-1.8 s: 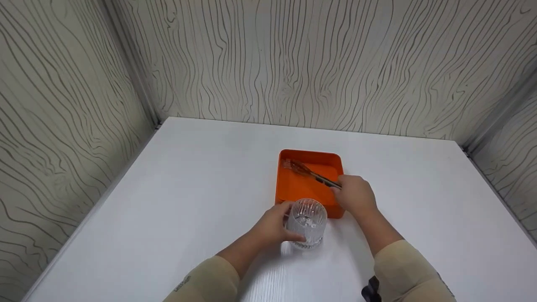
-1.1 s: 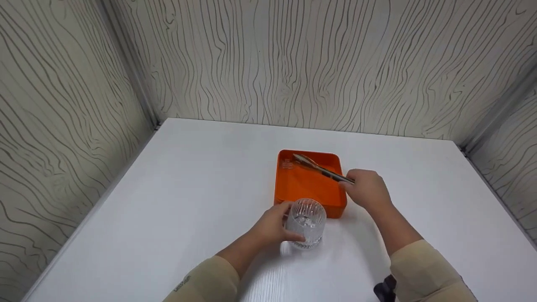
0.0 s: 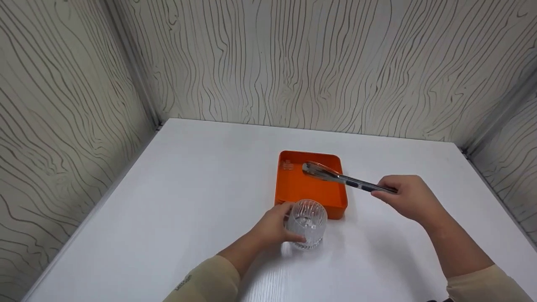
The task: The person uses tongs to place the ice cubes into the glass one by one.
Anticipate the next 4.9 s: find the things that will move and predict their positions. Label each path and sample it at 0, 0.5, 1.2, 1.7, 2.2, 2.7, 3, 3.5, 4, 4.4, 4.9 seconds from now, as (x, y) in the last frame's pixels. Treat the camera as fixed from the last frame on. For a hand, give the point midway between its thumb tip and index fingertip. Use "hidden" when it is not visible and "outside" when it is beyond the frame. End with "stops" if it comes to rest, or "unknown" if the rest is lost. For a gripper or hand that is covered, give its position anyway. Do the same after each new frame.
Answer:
metal tongs with black grips: (347, 180) (348, 201) (348, 207) (348, 206) (346, 194) (339, 181) (333, 179) (324, 178) (315, 178) (309, 175) (309, 176)
clear ice cube: (307, 169) (304, 196) hidden hidden hidden hidden hidden hidden hidden hidden hidden
right hand: (380, 203) (382, 218) (383, 224) (383, 222) (380, 214) (370, 202) (364, 200) (350, 198) (338, 199) (332, 198) (331, 198)

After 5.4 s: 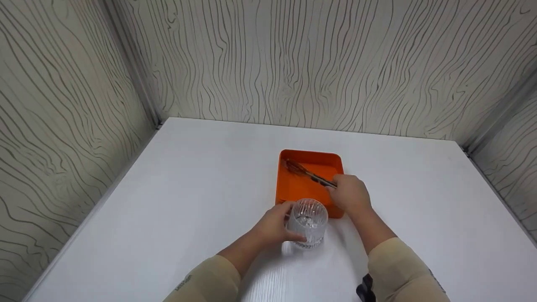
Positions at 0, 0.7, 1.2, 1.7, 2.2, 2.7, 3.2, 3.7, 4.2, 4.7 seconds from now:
metal tongs with black grips: (313, 176) (324, 173) (334, 171) (338, 175) (344, 188) (347, 203) (349, 203) (347, 198) (344, 184) (333, 172)
clear ice cube: (291, 165) (300, 161) (304, 158) (301, 163) (301, 178) (303, 197) hidden hidden hidden hidden
right hand: (336, 198) (348, 195) (362, 195) (368, 199) (375, 209) (382, 221) (383, 222) (382, 217) (375, 206) (362, 195)

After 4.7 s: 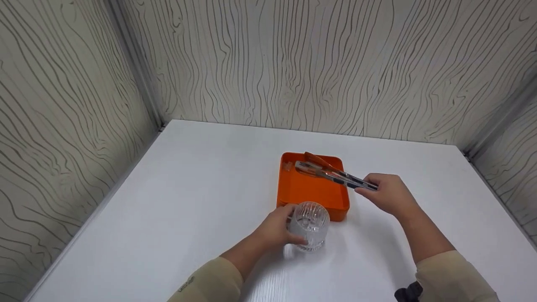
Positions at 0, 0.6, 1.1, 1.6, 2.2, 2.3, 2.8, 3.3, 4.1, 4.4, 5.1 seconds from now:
metal tongs with black grips: (335, 174) (321, 172) (312, 176) (310, 178) (314, 178) (315, 178) (327, 176) (335, 173) (350, 182) (352, 190) (352, 211)
clear ice cube: hidden hidden hidden hidden (293, 167) (294, 167) (304, 163) (307, 157) (311, 169) (311, 178) (309, 205)
right hand: (364, 198) (346, 197) (335, 201) (331, 201) (337, 201) (339, 201) (351, 198) (363, 198) (381, 207) (385, 213) (388, 227)

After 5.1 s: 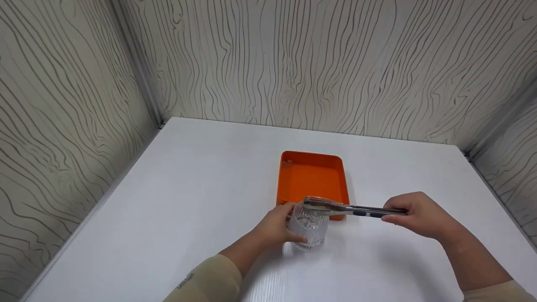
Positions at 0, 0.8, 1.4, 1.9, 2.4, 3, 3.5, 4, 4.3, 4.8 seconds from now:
metal tongs with black grips: (352, 210) (352, 206) (345, 185) (332, 174) (319, 171) (311, 175) stops
right hand: (388, 226) (386, 223) (375, 207) (360, 199) (343, 196) (333, 198) stops

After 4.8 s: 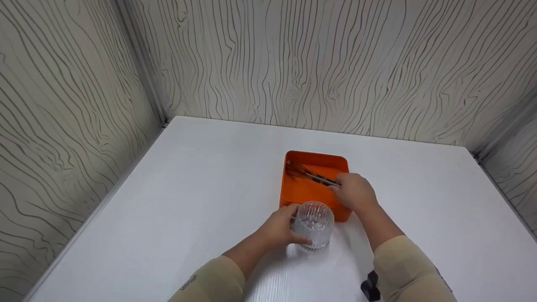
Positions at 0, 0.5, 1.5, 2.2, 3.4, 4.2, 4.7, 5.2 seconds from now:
metal tongs with black grips: (315, 176) (314, 172) (311, 173) (308, 173) (311, 163) (301, 155) (298, 154) (309, 152)
right hand: (339, 197) (338, 196) (335, 196) (332, 197) (339, 173) (323, 150) (318, 146) (329, 149)

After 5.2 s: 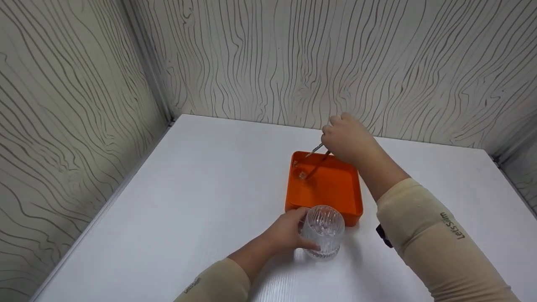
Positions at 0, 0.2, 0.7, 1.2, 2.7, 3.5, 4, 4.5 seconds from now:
metal tongs with black grips: (318, 155) (316, 156) (308, 158) (306, 159) (346, 190) (338, 193) stops
clear ice cube: (302, 175) (302, 175) (296, 165) (296, 166) (309, 180) stops
right hand: (340, 152) (336, 156) (330, 152) (326, 152) (380, 205) (367, 217) stops

